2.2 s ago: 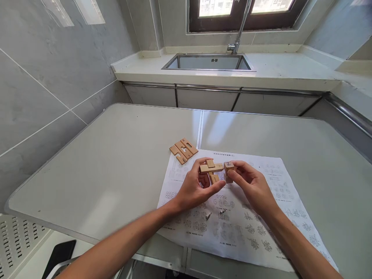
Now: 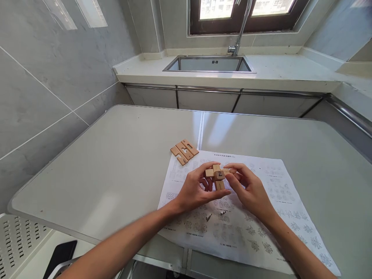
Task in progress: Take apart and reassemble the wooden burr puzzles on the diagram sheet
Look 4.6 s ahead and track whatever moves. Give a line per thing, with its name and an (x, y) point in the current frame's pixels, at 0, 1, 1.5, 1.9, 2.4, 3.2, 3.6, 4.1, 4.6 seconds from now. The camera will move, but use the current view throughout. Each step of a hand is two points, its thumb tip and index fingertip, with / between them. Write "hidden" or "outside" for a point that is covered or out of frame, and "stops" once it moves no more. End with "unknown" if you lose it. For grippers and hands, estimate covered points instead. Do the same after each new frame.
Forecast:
light wooden block burr puzzle: (218, 175) (218, 177) (220, 176) (238, 161) (269, 159) (276, 162) stops
flat notched wooden slat: (178, 155) (178, 155) (178, 155) (178, 155) (183, 157) (186, 148) (188, 147) (195, 153) (219, 183)
flat wooden slat with side-notched slot: (184, 151) (184, 151) (184, 151) (184, 151) (187, 153) (193, 146) (195, 146) (203, 154) (241, 190)
flat wooden slat with closed slot: (190, 147) (190, 147) (190, 147) (190, 147) (192, 149) (195, 144) (197, 144) (204, 151) (241, 187)
left hand: (233, 195)/(223, 168) (228, 192)/(225, 167) (221, 187)/(224, 164) (211, 174)/(212, 161) (193, 159)/(185, 144) (198, 150)/(188, 137) (199, 150)/(189, 136) (205, 158)/(197, 140) (225, 200)/(233, 165)
right hand: (227, 174)/(224, 171) (226, 174)/(226, 181) (227, 170)/(226, 178) (244, 158)/(247, 162) (266, 154)/(271, 160) (242, 166)/(236, 165) (250, 161)/(246, 160) (248, 162)/(244, 162) (235, 166)/(232, 164)

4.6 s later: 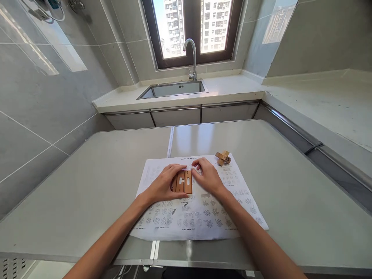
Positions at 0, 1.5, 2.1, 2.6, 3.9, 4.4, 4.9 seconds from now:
flat notched wooden slat: (174, 183) (161, 170) (167, 174) (168, 175) (166, 176) (167, 177) (171, 177)
flat wooden slat with side-notched slot: (181, 182) (163, 180) stops
flat wooden slat with closed slot: (188, 182) (180, 170) (174, 169) (172, 170) (169, 173) (166, 175) (164, 177)
left hand: (187, 197)/(188, 168) (165, 172)/(163, 170) (168, 173)/(170, 177) (167, 173)/(167, 179) (167, 173)/(168, 177) (167, 174)/(169, 178) (169, 174)/(171, 179)
right hand: (194, 169)/(192, 167) (182, 179)/(186, 163) (179, 180)/(182, 165) (178, 181)/(181, 166) (174, 187)/(179, 172) (170, 191)/(176, 170) (169, 193)/(174, 171)

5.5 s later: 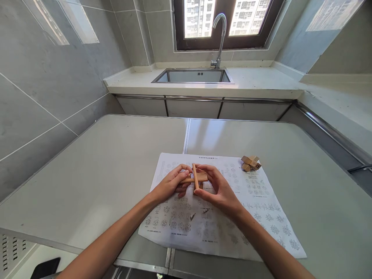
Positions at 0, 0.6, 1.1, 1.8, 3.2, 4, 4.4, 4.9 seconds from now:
flat notched wooden slat: (198, 178) (198, 177) (198, 178) (198, 178) (186, 160) (191, 165) (191, 165) (196, 174)
flat wooden slat with side-notched slot: (199, 186) (199, 186) (199, 186) (199, 186) (199, 183) (208, 171) (210, 169) (209, 168)
flat wooden slat with closed slot: (195, 177) (196, 176) (195, 177) (196, 177) (185, 160) (191, 166) (191, 166) (197, 174)
left hand: (189, 171)/(191, 175) (190, 172)/(191, 175) (190, 172)/(192, 175) (190, 172)/(192, 175) (184, 162)/(183, 165) (188, 167)/(188, 170) (188, 168)/(188, 170) (192, 175)/(193, 177)
right hand: (195, 192)/(198, 169) (196, 192)/(199, 169) (196, 192)/(198, 171) (196, 192)/(198, 169) (195, 194)/(195, 168) (202, 179)/(209, 162) (203, 175)/(213, 161) (204, 173)/(212, 161)

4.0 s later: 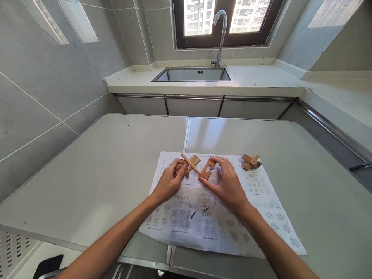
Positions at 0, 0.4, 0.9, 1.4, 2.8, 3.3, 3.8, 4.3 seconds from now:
flat notched wooden slat: (191, 164) (192, 163) (196, 172) (196, 178) (195, 178) (195, 178) (196, 181) (199, 184)
flat wooden slat with side-notched slot: (208, 169) (210, 167) (209, 166) (205, 168) (202, 173) (201, 175) (205, 170) (207, 172)
flat wooden slat with closed slot: (191, 164) (192, 165) (197, 173) (199, 177) (199, 180) (199, 179) (200, 180) (203, 186)
left hand: (188, 165)/(188, 168) (188, 166)/(189, 169) (192, 173)/(193, 175) (193, 177)/(195, 180) (193, 177)/(195, 181) (193, 178)/(195, 175) (194, 180)/(197, 178) (196, 185)/(199, 185)
right hand: (202, 177)/(210, 160) (204, 173)/(213, 159) (204, 172)/(212, 159) (205, 173)/(207, 164) (204, 176)/(203, 169) (199, 185)/(201, 170) (204, 177)/(205, 166) (205, 182)/(203, 164)

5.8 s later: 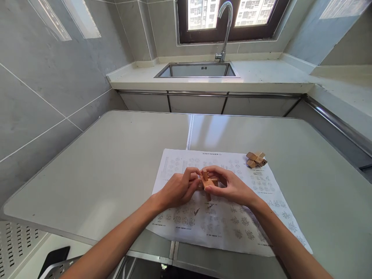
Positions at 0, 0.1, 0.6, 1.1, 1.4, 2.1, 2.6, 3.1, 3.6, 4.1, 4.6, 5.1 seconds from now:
flat notched wooden slat: (201, 182) (200, 181) (200, 172) (204, 168) (204, 169) (208, 169) (215, 164) (222, 159) (226, 161) stops
flat wooden slat with side-notched slot: (207, 180) (207, 179) (204, 175) (208, 170) (206, 172) (208, 172) (215, 167) (223, 164) (226, 161) stops
flat wooden slat with closed slot: (208, 188) (207, 186) (209, 173) (211, 166) (208, 167) (211, 168) (220, 167) (226, 162) (230, 164) stops
left hand: (198, 181)/(200, 177) (197, 179)/(199, 175) (194, 172)/(195, 166) (189, 169)/(195, 166) (191, 174)/(200, 166) (194, 178)/(202, 159) (195, 181)/(208, 163) (194, 182)/(208, 166) (196, 181)/(207, 171) stops
right hand: (204, 188)/(201, 174) (205, 188)/(202, 171) (200, 187)/(203, 163) (203, 180)/(209, 159) (202, 181)/(207, 162) (201, 181)/(208, 162) (209, 172)/(216, 154) (219, 168)/(221, 154) (205, 183)/(200, 186) stops

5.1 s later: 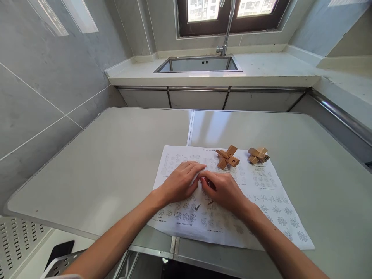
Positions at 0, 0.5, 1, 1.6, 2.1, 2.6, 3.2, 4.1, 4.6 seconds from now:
light wooden block burr puzzle: (258, 156) (258, 156) (258, 156) (258, 156) (258, 156) (258, 156) (258, 156) (257, 152) (251, 150)
flat notched wooden slat: (227, 157) (227, 157) (227, 157) (227, 157) (227, 157) (227, 157) (225, 150) (230, 153) (230, 153)
flat wooden slat with side-notched slot: (227, 157) (227, 157) (227, 157) (227, 157) (227, 157) (227, 157) (234, 147) (230, 153) (230, 153)
left hand: (198, 178)/(208, 169) (198, 177)/(208, 171) (198, 177)/(208, 170) (198, 177)/(208, 169) (197, 177)/(207, 168) (188, 166)/(195, 157) (178, 154)/(178, 147) (181, 158)/(184, 152) (182, 160)/(186, 154)
right hand: (205, 179)/(200, 183) (204, 179)/(201, 183) (205, 179)/(201, 183) (204, 179)/(201, 183) (205, 178)/(200, 181) (208, 175)/(201, 177) (228, 157)/(225, 152) (255, 150)/(256, 143) (246, 152)/(251, 142)

